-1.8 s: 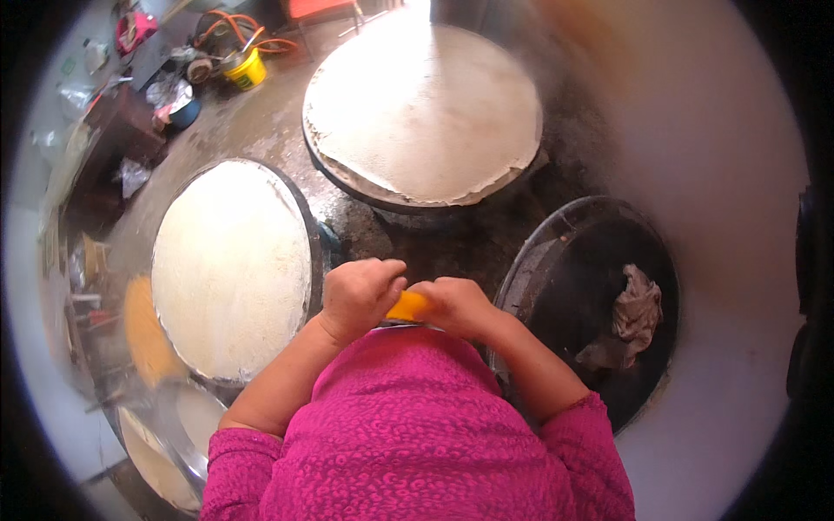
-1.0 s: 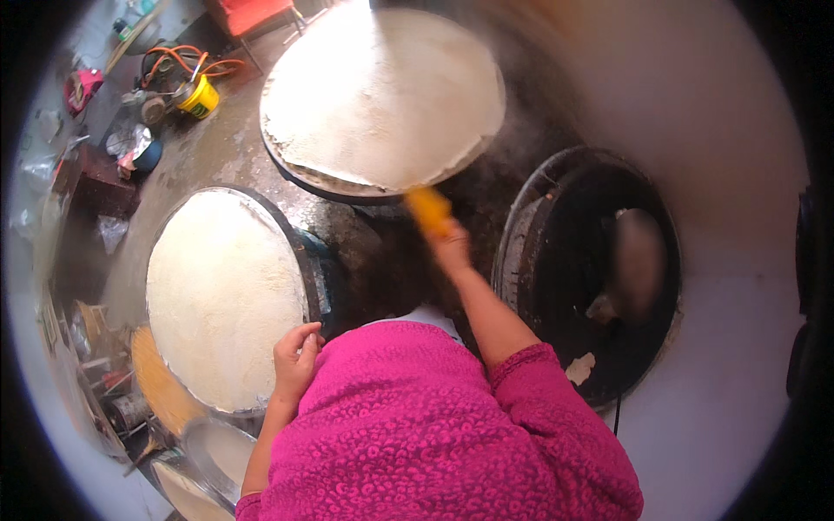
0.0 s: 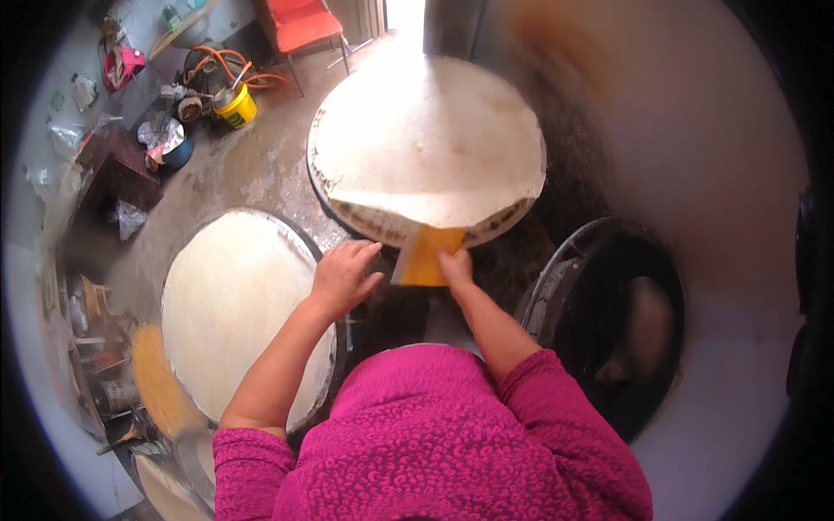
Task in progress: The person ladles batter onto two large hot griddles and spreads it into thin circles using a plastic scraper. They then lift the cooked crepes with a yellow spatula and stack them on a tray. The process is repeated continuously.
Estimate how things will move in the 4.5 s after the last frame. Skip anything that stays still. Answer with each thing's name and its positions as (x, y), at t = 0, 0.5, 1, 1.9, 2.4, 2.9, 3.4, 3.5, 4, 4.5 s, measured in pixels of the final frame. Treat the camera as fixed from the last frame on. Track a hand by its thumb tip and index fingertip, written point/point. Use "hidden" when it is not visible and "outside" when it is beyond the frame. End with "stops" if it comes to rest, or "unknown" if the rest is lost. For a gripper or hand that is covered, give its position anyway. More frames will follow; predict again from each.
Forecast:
yellow scraper with metal edge: (427, 257) (459, 223) (496, 191) (491, 109) (402, 99) (436, 187) (476, 305) (474, 314) (422, 355) (407, 366)
large thin cooked crepe: (427, 143) (463, 106) (488, 72) (437, 32) (445, 17) (482, 42) (341, 258) (303, 337) (180, 394) (145, 452)
left hand: (377, 275)/(377, 247) (433, 172)/(429, 176) (443, 34)/(436, 32) outside outside (443, 71)/(446, 66) (443, 265)/(440, 264) (426, 277)/(418, 270) (63, 402)/(64, 385) unknown
right hand: (434, 249)/(445, 246) (471, 254)/(465, 232) (506, 215)/(495, 200) (496, 127)/(489, 122) (396, 105)/(392, 104) (476, 135)/(478, 131) (482, 304)/(480, 295) (482, 326)/(483, 306) (455, 353)/(443, 341) (430, 366)/(431, 352)

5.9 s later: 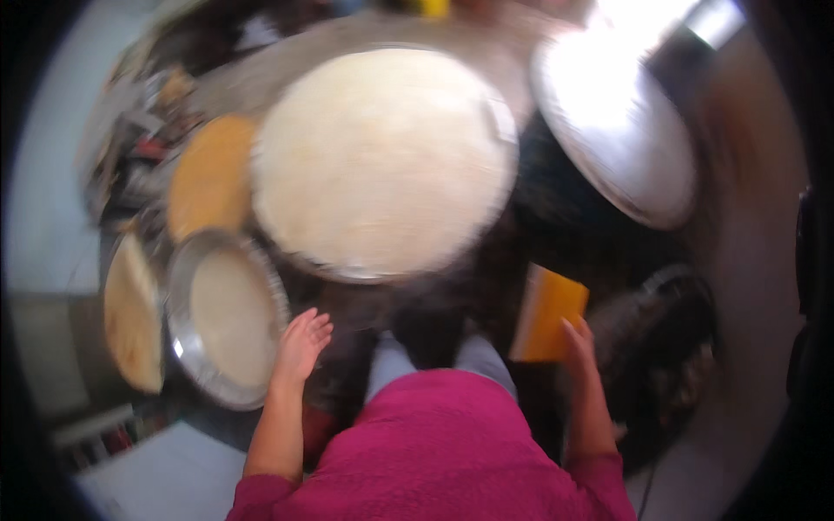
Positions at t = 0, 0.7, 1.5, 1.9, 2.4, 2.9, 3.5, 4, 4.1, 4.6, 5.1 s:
yellow scraper with metal edge: (550, 315) (619, 354) (633, 345) (647, 347) stops
metal ladle: hidden hidden hidden hidden hidden (286, 377) (274, 357) (276, 367) (279, 366) (241, 352) (254, 323)
white slotted plastic scraper: hidden hidden hidden hidden hidden hidden hidden (567, 439) (546, 385) (373, 242) (342, 242)
left hand: (302, 317)/(312, 311) (383, 307)/(387, 304) (291, 359)/(291, 353) (311, 353)/(311, 344) (262, 355)/(264, 349) (276, 377)/(278, 379) (278, 361)/(281, 366) (280, 375)/(283, 376) (284, 377)/(286, 377) (268, 354)/(267, 349) (287, 339)/(283, 332)
right hand: (563, 323)/(563, 316) (623, 363)/(630, 354) (616, 355)/(634, 340) (632, 347)/(649, 342) (562, 448)/(556, 444) (499, 463)/(523, 463) (536, 481)/(539, 479) (581, 443)/(576, 436) (560, 391)/(554, 387) (387, 245)/(383, 232) (350, 226)/(354, 230)

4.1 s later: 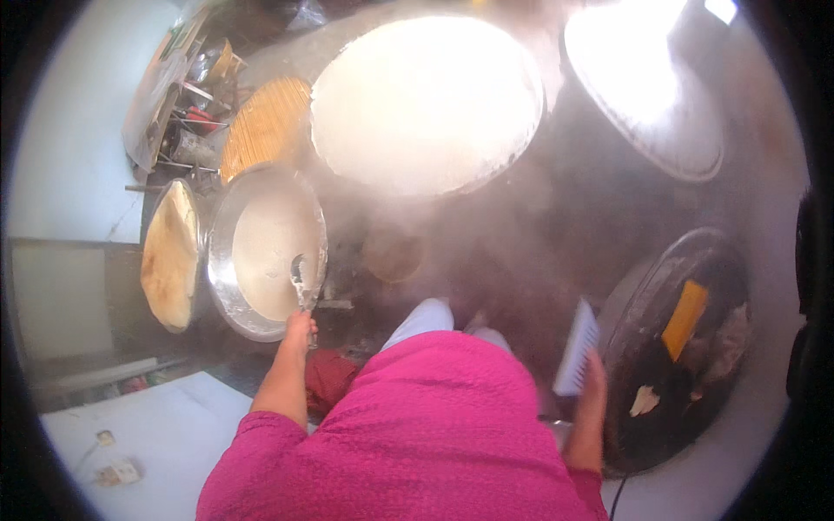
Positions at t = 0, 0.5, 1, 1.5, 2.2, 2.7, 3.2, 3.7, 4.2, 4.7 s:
metal ladle: (304, 294) (265, 278) (287, 249) (290, 256) (260, 264) (228, 243) (557, 2) (677, 99) (673, 74) (452, 46)
white slotted plastic scraper: (576, 348) (407, 162) (379, 164) (392, 166) (399, 172) (428, 164) (576, 154) (683, 199) (693, 192) (621, 100)
left hand: (307, 312)/(310, 313) (296, 288)/(296, 285) (317, 274)/(314, 269) (319, 268)/(323, 272) (285, 290)/(288, 283) (247, 278)/(254, 266) (447, 81)/(468, 78) (620, 135)/(625, 117) (632, 119)/(631, 114) (383, 111)/(390, 121)
right hand: (590, 355)/(584, 352) (420, 161)/(417, 153) (387, 146)/(391, 153) (402, 152)/(404, 159) (412, 158)/(411, 164) (447, 155)/(442, 160) (602, 156)/(596, 158) (688, 214)/(689, 212) (697, 203)/(699, 202) (628, 101)/(628, 101)

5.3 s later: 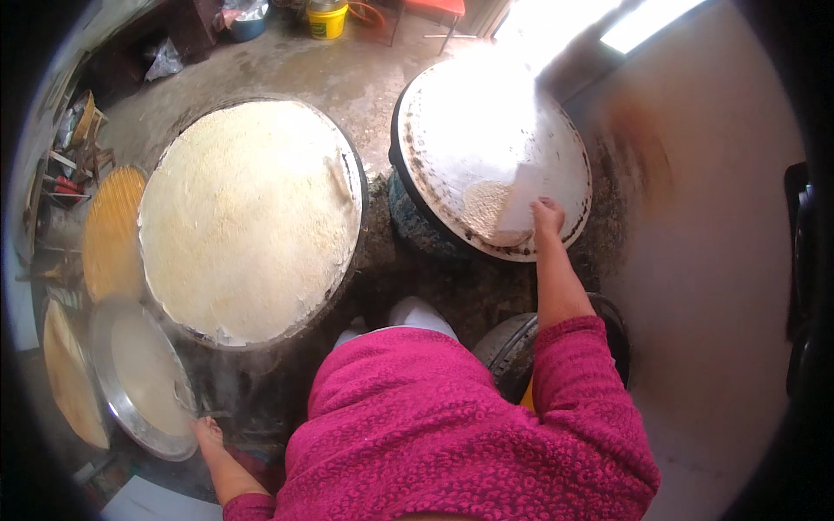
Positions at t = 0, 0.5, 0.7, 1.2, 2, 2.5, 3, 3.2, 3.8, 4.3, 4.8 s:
white slotted plastic scraper: (525, 199) (534, 218) (528, 224) (550, 208) (524, 233) (557, 236) (567, 231) (579, 184) (578, 166) (597, 160) (572, 130)
left hand: (204, 417)/(201, 414) (224, 319)/(216, 305) (354, 299)/(355, 288) (355, 314)/(354, 311) (350, 320)/(345, 318) (343, 324)/(338, 323) (337, 330)/(331, 328) (338, 326)/(331, 325) (338, 331)/(330, 332) (347, 325)/(340, 325) (344, 326)/(337, 327)
right hand: (533, 201)/(534, 198) (541, 224)/(543, 222) (535, 224)/(534, 222) (561, 207)/(559, 207) (542, 237)/(539, 237) (570, 233)/(569, 231) (580, 231)/(578, 229) (590, 186)/(590, 184) (593, 165)/(594, 164) (605, 166)/(603, 163) (581, 136)/(576, 137)

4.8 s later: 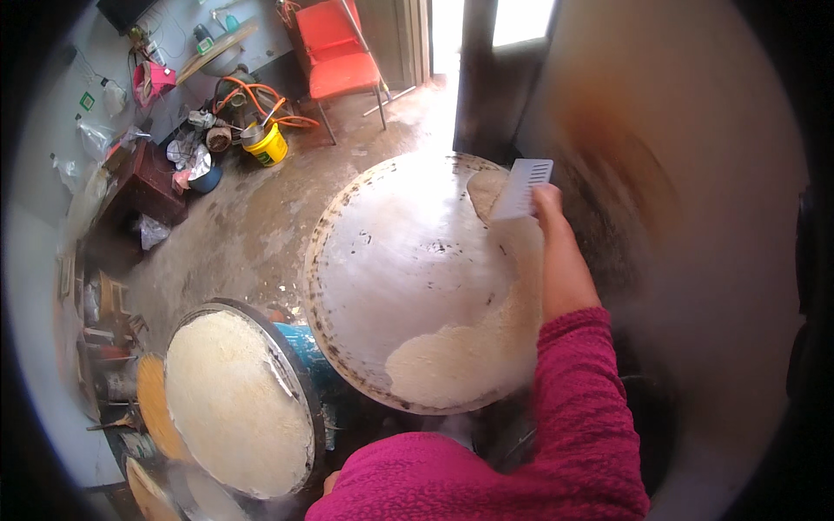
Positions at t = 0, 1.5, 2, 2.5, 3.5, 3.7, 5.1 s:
white slotted plastic scraper: (521, 189) (424, 184) (420, 184) (420, 194) (393, 226) hidden (346, 301)
left hand: (351, 465)/(349, 464) (350, 479)/(348, 478) (352, 485)/(352, 483) (319, 500)/(319, 496) outside outside outside
right hand: (534, 192)/(530, 194) (433, 176)/(434, 178) (426, 174)/(427, 176) (423, 165)/(425, 167) (389, 214)/(393, 211) (373, 200)/(376, 197) (370, 288)/(364, 290)

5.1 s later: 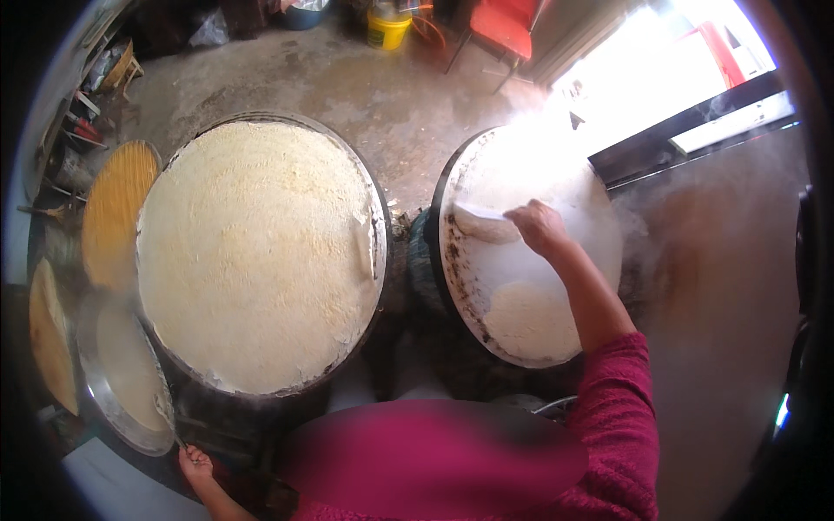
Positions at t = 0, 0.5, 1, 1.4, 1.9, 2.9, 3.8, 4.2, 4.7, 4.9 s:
metal ladle: (172, 426) (165, 408) (140, 443) (127, 428) (247, 278) (430, 286) (378, 339) (384, 368) (383, 357) (383, 352)
white slotted plastic scraper: (483, 214) (487, 236) (513, 221) (554, 215) (498, 211) (596, 245) (599, 307) (539, 245) (537, 249) (519, 265)
left hand: (181, 446)/(185, 450) (168, 423)/(166, 419) (152, 451)/(158, 451) (142, 443)/(150, 446) (228, 360)/(244, 350) (394, 350)/(412, 355) (348, 397)/(361, 386) (355, 404)/(365, 392) (357, 386)/(365, 381) (361, 378)/(367, 374)
right hand: (521, 218)/(509, 216) (497, 226)/(497, 223) (512, 220)/(509, 220) (566, 229)/(565, 229) (505, 204)/(504, 206) (596, 249)/(596, 251) (607, 299)/(604, 300) (550, 268)/(553, 270) (540, 273)/(539, 274) (537, 284)/(538, 283)

